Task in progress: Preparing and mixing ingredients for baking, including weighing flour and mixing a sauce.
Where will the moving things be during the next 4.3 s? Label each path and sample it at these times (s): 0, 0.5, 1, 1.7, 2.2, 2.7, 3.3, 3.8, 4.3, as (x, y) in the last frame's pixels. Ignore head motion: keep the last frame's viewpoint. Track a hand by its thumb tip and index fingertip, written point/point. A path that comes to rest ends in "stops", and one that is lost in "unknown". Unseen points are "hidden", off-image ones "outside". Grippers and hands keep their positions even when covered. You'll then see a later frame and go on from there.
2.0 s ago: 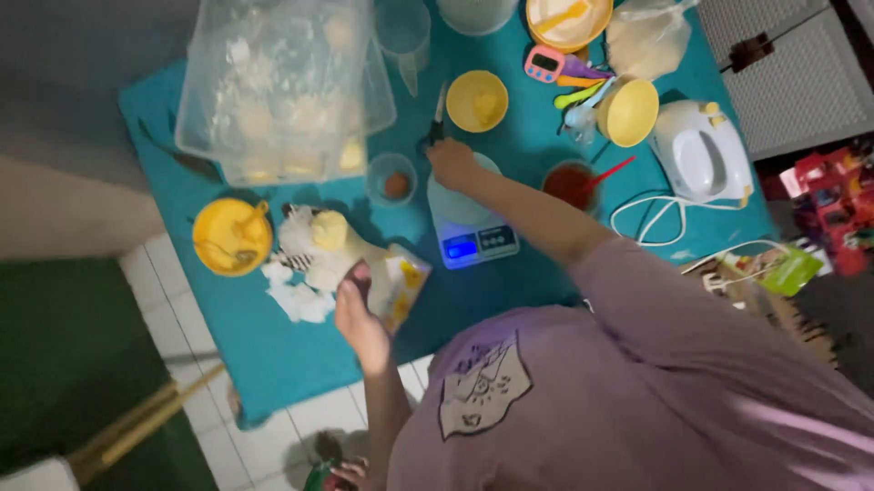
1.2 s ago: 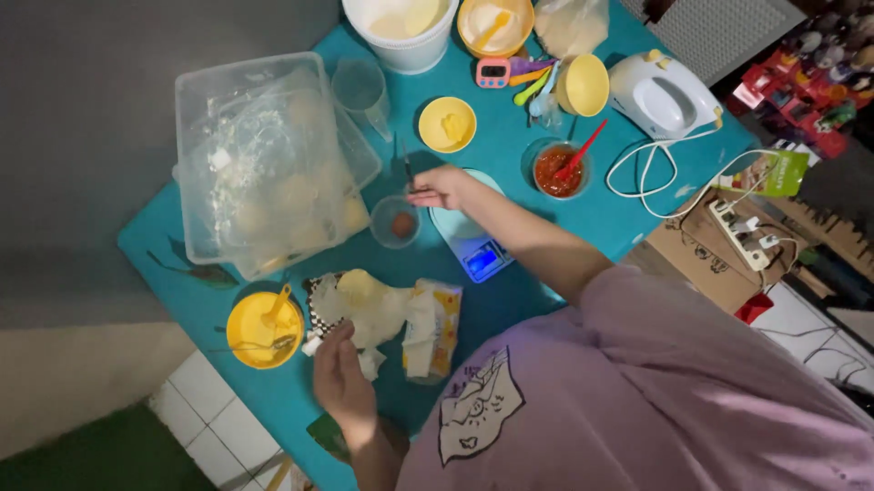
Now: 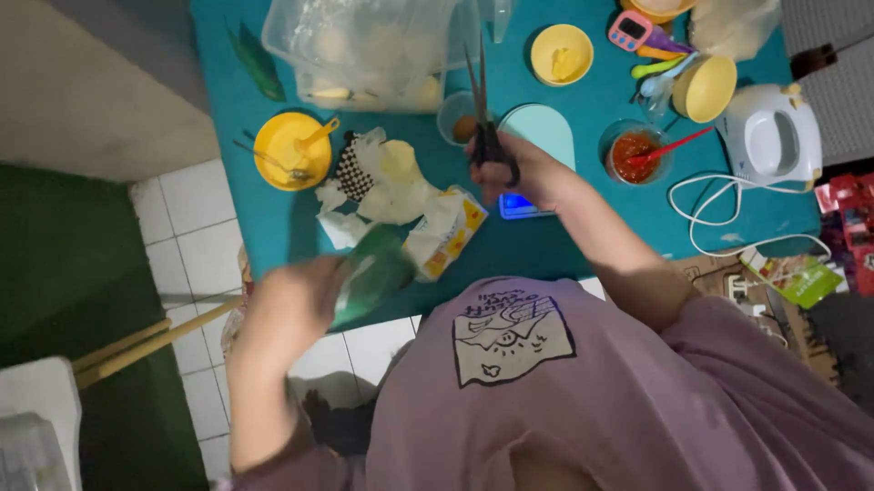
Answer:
black-handled scissors: (485, 125) (580, 44) outside (796, 35) (778, 120) (808, 165) (791, 182) (698, 211) (646, 230)
green ketchup pouch: (369, 273) (503, 130) (635, 124) (686, 195) (687, 239) (646, 252) (634, 262) (585, 281) (560, 298)
left hand: (346, 274)/(338, 277) (489, 100)/(477, 84) (572, 106)/(626, 117) (609, 164)/(667, 185) (638, 207)/(705, 221) (602, 220)/(653, 243) (592, 233)/(640, 256) (551, 254)/(588, 272) (540, 275)/(560, 281)
right hand: (483, 165)/(473, 150) (535, 112)/(549, 79) outside (772, 103)/(788, 58) (813, 186)/(782, 127) (871, 232)/(819, 173) (852, 241)/(811, 185) (751, 255)/(734, 214) (683, 264)/(674, 237)

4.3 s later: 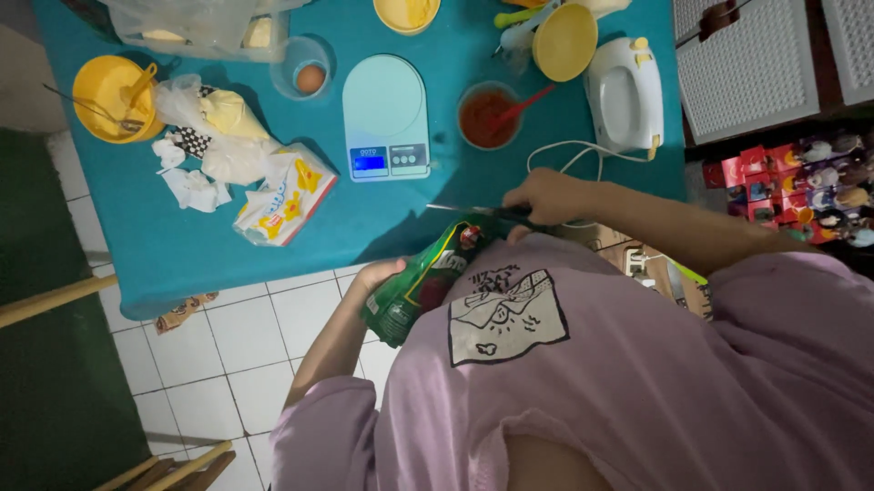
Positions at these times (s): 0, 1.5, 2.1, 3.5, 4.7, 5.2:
black-handled scissors: (492, 213) (502, 160) stops
green ketchup pouch: (426, 280) (565, 128) (550, 126) (553, 121) (457, 69) outside
left hand: (400, 259)/(433, 261) (558, 132)/(568, 130) (543, 134)/(568, 148) (548, 130)/(555, 129) (464, 119)/(449, 84) (228, 135)/(227, 91)
right hand: (514, 249)/(516, 220) (583, 109)/(587, 107) (562, 104)/(570, 98) (595, 94)/(578, 95) (523, 27)/(525, 18) unknown

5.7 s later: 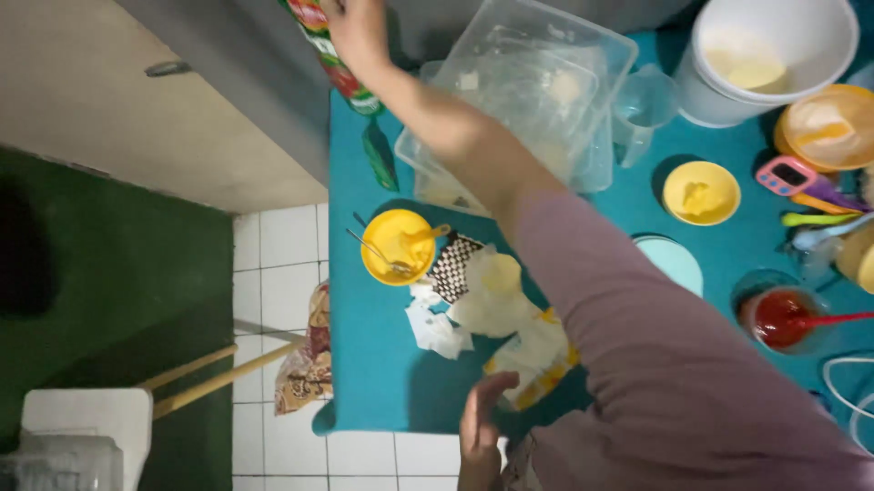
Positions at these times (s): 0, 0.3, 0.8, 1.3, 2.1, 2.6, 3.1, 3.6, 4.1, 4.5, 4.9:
green ketchup pouch: (328, 48) (352, 81) (398, 99) hidden hidden hidden hidden hidden hidden hidden hidden
clear cup of red sauce: (782, 318) (782, 318) (782, 318) (782, 318) (805, 328) (838, 332) (837, 326) (864, 327) outside outside (866, 329)
red plastic spoon: (833, 321) (833, 321) (833, 321) (833, 321) (828, 329) outside outside outside outside outside outside
left hand: (487, 424)/(505, 380) (451, 421)/(472, 380) (533, 379)/(546, 358) (705, 331)/(681, 322) (736, 334)/(715, 310) (753, 326)/(753, 311) (755, 319)/(757, 312) (778, 319)/(770, 304) (783, 320)/(776, 303) (798, 329)/(791, 314) (778, 316)/(770, 305)
right hand: outside (351, 51)/(356, 50) (489, 148)/(489, 115) (809, 299)/(811, 319) (859, 330)/(841, 320) outside/(873, 337) outside outside outside outside outside

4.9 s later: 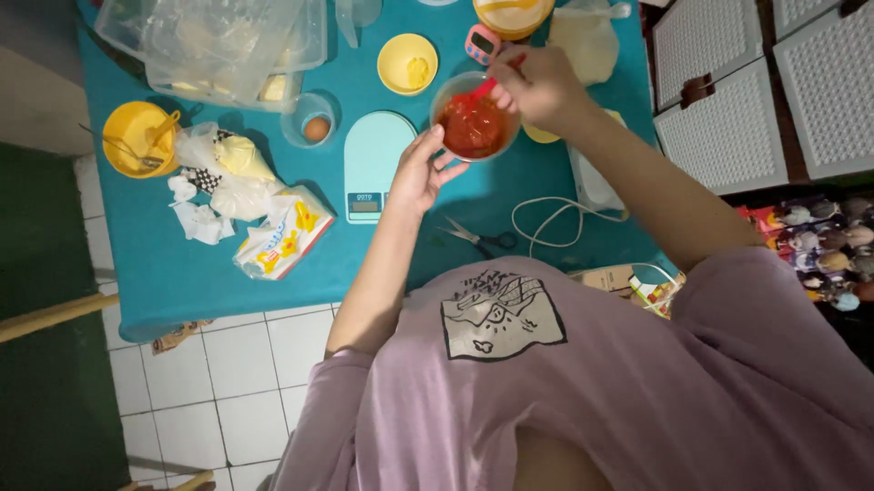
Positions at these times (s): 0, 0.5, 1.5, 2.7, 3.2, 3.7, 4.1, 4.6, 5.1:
clear cup of red sauce: (474, 119) (478, 122) (479, 126) (481, 135) (481, 140) (476, 136) (461, 112) (443, 118) (352, 100)
red plastic spoon: (492, 83) (500, 87) (504, 90) (490, 104) (474, 112) (484, 104) (507, 89) (465, 112) (369, 87)
left hand: (437, 126)/(449, 123) (437, 130)/(450, 126) (439, 133)/(456, 132) (435, 117)/(458, 125) (433, 116)/(462, 121) (433, 120)/(458, 128) (421, 121)/(436, 119) (405, 132)/(419, 123) (317, 122)/(328, 106)
right hand: (497, 73)/(490, 83) (506, 89)/(505, 87) (500, 94)/(503, 90) (488, 103)/(483, 114) (474, 108)/(475, 117) (491, 101)/(488, 96) (512, 66)/(506, 78) (460, 117)/(460, 121) (358, 98)/(362, 93)

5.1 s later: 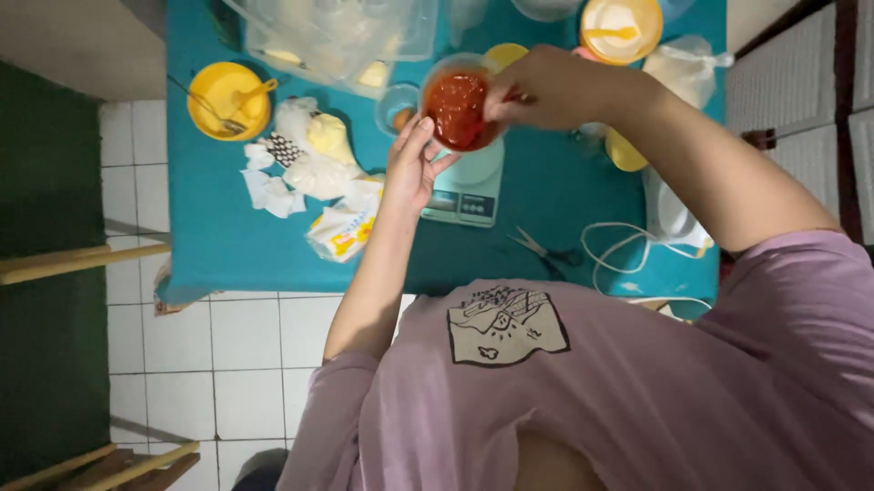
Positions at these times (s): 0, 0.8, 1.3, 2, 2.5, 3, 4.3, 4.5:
clear cup of red sauce: (462, 104) (471, 83) (497, 103) (505, 122) (495, 98) (508, 99) (386, 79) (223, 10)
red plastic spoon: (503, 100) (503, 62) (495, 106) (509, 82) (521, 107) (556, 77) (428, 68) outside
left hand: (427, 121)/(434, 105) (417, 91)/(428, 77) (440, 103)/(454, 79) (453, 109)/(463, 98) (454, 108)/(448, 88) (458, 103)/(468, 91) (335, 89)/(351, 77) (180, 41)/(192, 29)
right hand: (493, 109)/(492, 104) (535, 47)/(523, 58) (507, 95)/(502, 97) (518, 82)/(514, 86) (553, 104)/(536, 105) (602, 89)/(591, 87) (527, 97)/(514, 43) (560, 98)/(536, 69)

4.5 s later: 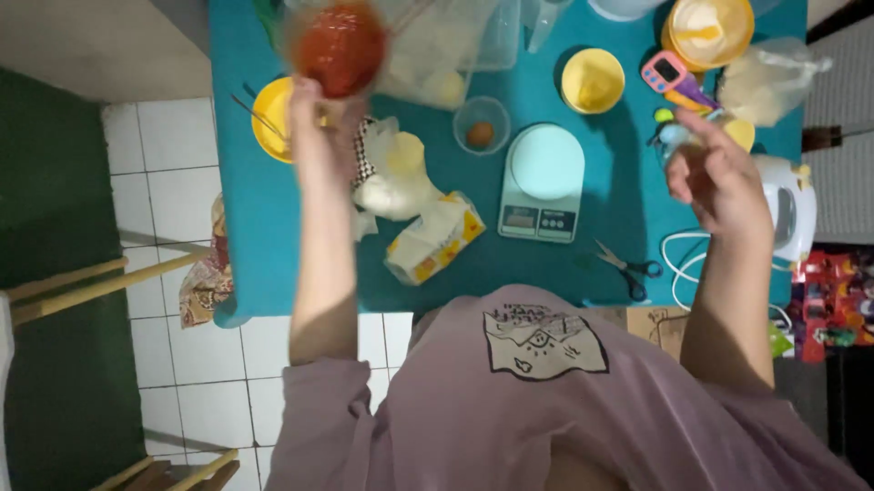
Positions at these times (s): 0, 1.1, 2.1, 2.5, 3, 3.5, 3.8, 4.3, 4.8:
clear cup of red sauce: (337, 48) (234, 38) (164, 76) (304, 254) (333, 223) stops
red plastic spoon: (406, 18) hidden (167, 24) (324, 255) hidden hidden hidden hidden hidden
crumpled white tissue: (363, 224) (363, 224) (363, 224) (363, 224) (363, 224) (335, 194) (319, 188) (328, 141) (326, 160)
left hand: (304, 88)/(308, 70) (215, 34)/(227, 18) (130, 114)/(128, 99) (274, 259)/(276, 250) (354, 169)/(338, 154) (343, 190)/(313, 143) (326, 170)/(319, 165) (326, 157)/(310, 145) (321, 170)/(315, 165)
right hand: (726, 165)/(682, 122) (617, 141)/(590, 150) (590, 152)/(565, 159) (580, 172)/(562, 176) (650, 194)/(627, 193) (679, 218)/(655, 219) (687, 221)/(662, 222) (679, 184)/(656, 185) outside

